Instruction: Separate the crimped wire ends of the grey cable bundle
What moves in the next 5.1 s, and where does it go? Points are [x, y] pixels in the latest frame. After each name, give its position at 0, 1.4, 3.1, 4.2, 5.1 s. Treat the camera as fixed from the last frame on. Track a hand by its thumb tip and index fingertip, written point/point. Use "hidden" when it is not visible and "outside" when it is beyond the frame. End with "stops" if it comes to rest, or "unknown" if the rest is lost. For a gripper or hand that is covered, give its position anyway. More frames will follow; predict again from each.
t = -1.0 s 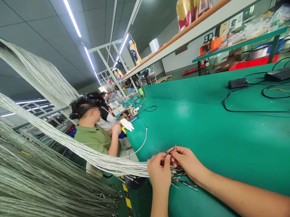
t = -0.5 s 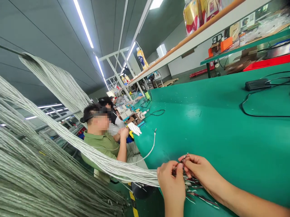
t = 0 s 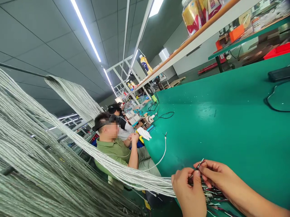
grey cable bundle: [119, 171] [114, 166] [117, 170] [124, 172] [122, 175]
right hand: [196, 166]/[195, 171] [203, 170]/[202, 171] unknown

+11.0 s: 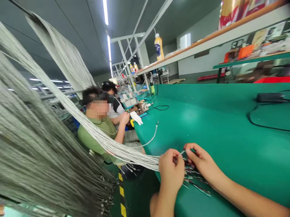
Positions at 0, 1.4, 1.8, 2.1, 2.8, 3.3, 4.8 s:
grey cable bundle: [109, 145] [114, 143] [113, 142] [114, 142] [113, 142] [112, 142] [116, 145]
left hand: [180, 157]/[183, 158] [179, 152]/[181, 153] [180, 153]/[180, 151] [181, 153]/[183, 153] stops
right hand: [188, 148]/[188, 152] [186, 148]/[187, 153] [187, 148]/[189, 154] [188, 148]/[187, 150] [186, 149]/[186, 148] [187, 149]/[190, 147] [185, 152]/[180, 144]

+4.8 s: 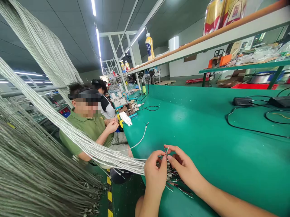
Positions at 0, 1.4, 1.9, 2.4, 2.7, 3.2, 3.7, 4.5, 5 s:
grey cable bundle: [95, 151] hidden hidden [105, 154] [96, 153] [91, 154] stops

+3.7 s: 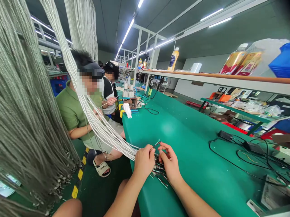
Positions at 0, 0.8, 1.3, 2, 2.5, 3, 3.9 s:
right hand: [160, 149]/[160, 143] [161, 148]/[159, 145] [165, 144]/[163, 142] [165, 144]/[162, 143] [164, 144]/[163, 145] [166, 142]/[165, 139] [162, 144]/[161, 145]

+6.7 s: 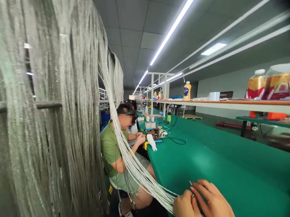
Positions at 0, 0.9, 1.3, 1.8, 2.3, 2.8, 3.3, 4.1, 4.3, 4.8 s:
grey cable bundle: [129, 158] [133, 158] [133, 156] [132, 161] [133, 164] stops
left hand: [191, 198]/[196, 199] [197, 200]/[201, 204] [198, 197]/[203, 207] [199, 199]/[203, 210] [199, 200]/[204, 210] [200, 201]/[204, 211] [199, 199]/[202, 209] [198, 197]/[201, 202] [197, 196]/[202, 201] [199, 196]/[202, 197]
right hand: [194, 191]/[191, 186] [206, 197]/[201, 192] [204, 188]/[210, 188] [220, 176]/[231, 183] [208, 180]/[198, 170] [206, 188]/[200, 187] [208, 189]/[200, 188] [204, 186]/[198, 184] [204, 185]/[198, 181] [200, 181]/[197, 176]

